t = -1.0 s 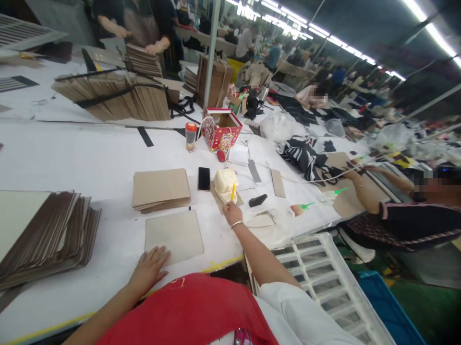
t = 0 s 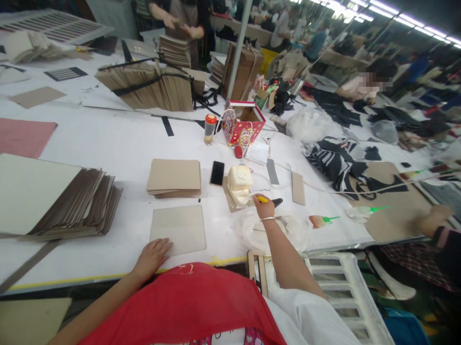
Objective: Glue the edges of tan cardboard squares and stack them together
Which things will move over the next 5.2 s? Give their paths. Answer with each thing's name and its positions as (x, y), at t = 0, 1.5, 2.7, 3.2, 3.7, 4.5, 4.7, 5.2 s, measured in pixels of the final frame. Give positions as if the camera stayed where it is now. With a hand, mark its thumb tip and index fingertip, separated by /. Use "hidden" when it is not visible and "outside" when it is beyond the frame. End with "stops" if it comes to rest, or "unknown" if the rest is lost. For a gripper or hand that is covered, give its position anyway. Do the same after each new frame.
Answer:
yellow-handled glue brush: hidden (132, 138) (130, 146) (144, 139) (155, 179) (169, 231) (164, 228) (158, 225)
tan cardboard sheet: (174, 175) (174, 175) (174, 175) (174, 175) (152, 164) (178, 227) (178, 227) (170, 226)
left hand: (167, 254)/(172, 244) (174, 196)/(175, 183) (175, 185)/(177, 183) (174, 184)/(177, 184) (132, 184)/(131, 179) (146, 229)/(145, 228) (146, 228)/(145, 230) (141, 229)/(140, 234)

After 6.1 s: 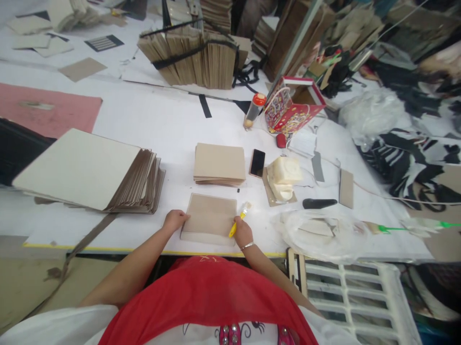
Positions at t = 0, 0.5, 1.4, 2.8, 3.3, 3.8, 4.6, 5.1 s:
yellow-handled glue brush: (237, 223) (234, 222) (234, 222) (212, 197) (269, 214) (269, 233) (321, 238) (290, 231)
left hand: (188, 216)/(184, 221) (187, 216)/(184, 218) (188, 215)/(184, 219) (208, 228)/(211, 214) (209, 229)/(212, 216) (212, 227)/(213, 217) (223, 235)/(224, 223) (264, 220)/(262, 211)
right hand: (237, 226)/(234, 222) (233, 226)/(232, 222) (235, 226)/(233, 221) (205, 195)/(204, 196) (264, 210)/(262, 206) (266, 236)/(264, 232) (322, 238)/(318, 233) (278, 230)/(279, 228)

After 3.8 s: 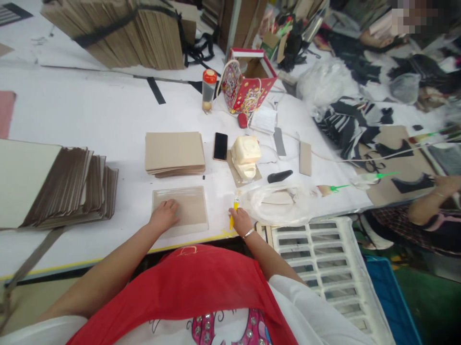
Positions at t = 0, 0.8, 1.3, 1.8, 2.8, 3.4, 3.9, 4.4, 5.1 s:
yellow-handled glue brush: (234, 212) (280, 207) (238, 206) (208, 193) (201, 188) (201, 188) (201, 188) (199, 189) (195, 196)
narrow beige strip: hidden hidden (217, 200) (178, 198) (174, 192) stops
left hand: (176, 218)/(176, 208) (187, 223)/(188, 212) (211, 200)/(214, 193) (160, 200)/(160, 205) (156, 195)/(156, 200) (155, 195)/(155, 201) (155, 195)/(155, 201) (156, 195)/(156, 201) (161, 204)/(163, 197)
right hand: (231, 216)/(230, 212) (280, 207)/(277, 203) (227, 208)/(229, 206) (201, 195)/(204, 192) (195, 188)/(198, 186) (195, 188)/(198, 186) (195, 188)/(198, 187) (195, 188)/(197, 186) (193, 196)/(191, 192)

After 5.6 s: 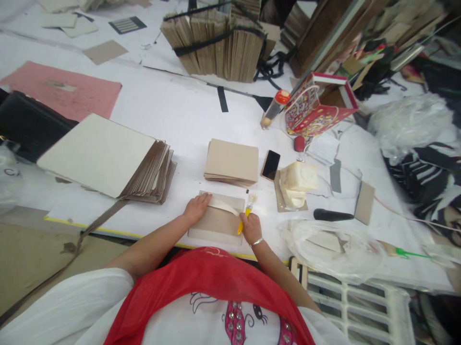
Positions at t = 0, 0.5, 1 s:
yellow-handled glue brush: (244, 218) (261, 220) (235, 211)
left hand: (207, 206)/(211, 197) (225, 219)/(228, 205) (200, 215)/(197, 199)
right hand: (244, 219)/(241, 215) (261, 222)/(256, 214) (236, 216)/(231, 209)

